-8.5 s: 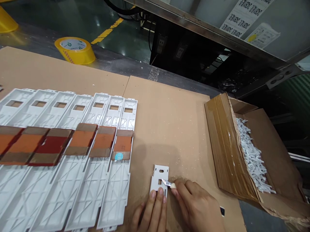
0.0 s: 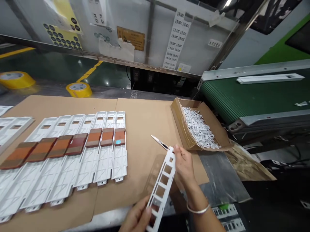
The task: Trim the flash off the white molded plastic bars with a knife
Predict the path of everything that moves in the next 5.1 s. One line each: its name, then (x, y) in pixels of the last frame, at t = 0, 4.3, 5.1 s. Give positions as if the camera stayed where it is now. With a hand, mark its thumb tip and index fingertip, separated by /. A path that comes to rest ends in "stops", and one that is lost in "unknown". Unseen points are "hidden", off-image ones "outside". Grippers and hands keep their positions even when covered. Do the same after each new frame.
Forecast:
trimming knife: (163, 144) (176, 143) (161, 146)
white plastic bar with square window: (270, 79) (169, 84) (127, 183)
right hand: (175, 145)/(174, 157) (162, 70)/(178, 51) (164, 152)/(164, 150)

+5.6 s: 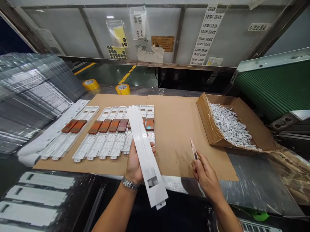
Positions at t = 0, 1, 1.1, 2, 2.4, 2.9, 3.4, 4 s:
trimming knife: (195, 153) (162, 201) (162, 201) (161, 204) (181, 187) (184, 174) (182, 175) (187, 173)
white plastic bar with square window: (145, 155) (136, 152) (137, 152) (139, 151) (139, 144) (130, 144) stops
left hand: (138, 139)/(148, 136) (131, 139)/(134, 132) (131, 139)/(135, 132) (133, 138)/(137, 133) (132, 141)/(138, 134) (144, 146)/(143, 143) (146, 145)/(143, 144) (146, 146)/(140, 145)
right hand: (196, 160)/(193, 152) (166, 201)/(169, 216) (166, 200)/(171, 215) (163, 203)/(169, 220) (185, 194)/(177, 183) (187, 184)/(186, 169) (185, 183)/(185, 169) (189, 183)/(190, 170)

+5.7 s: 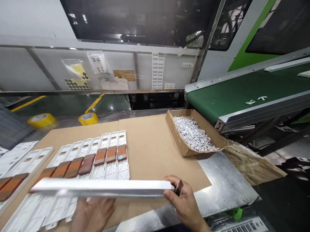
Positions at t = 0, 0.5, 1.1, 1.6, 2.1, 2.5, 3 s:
trimming knife: (178, 188) (152, 207) (145, 218) (146, 217) (147, 217) (148, 219) (150, 220)
white plastic bar with square window: (104, 188) (109, 176) (113, 176) (116, 175) (116, 175) (119, 174) (122, 175)
left hand: (88, 190)/(109, 180) (118, 172)/(115, 176) (123, 173)/(119, 177) (126, 172)/(121, 173) (126, 172)/(122, 171) (127, 173)/(123, 169) (130, 172)/(125, 166)
right hand: (163, 188)/(161, 186) (155, 211)/(151, 220) (149, 218)/outside (150, 219)/outside (149, 219)/outside (150, 219)/outside (151, 220)/outside

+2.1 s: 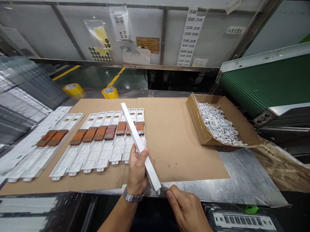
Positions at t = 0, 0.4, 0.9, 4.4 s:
trimming knife: (165, 189) (166, 191) (167, 192) (174, 173)
white plastic bar with square window: (140, 147) (142, 147) (145, 148) (113, 151)
left hand: (150, 147)/(144, 145) (150, 148)/(145, 144) (152, 147)/(146, 141) (145, 158)/(123, 145)
right hand: (168, 191)/(173, 206) (169, 192)/(173, 206) (169, 193)/(173, 207) (177, 183)/(175, 171)

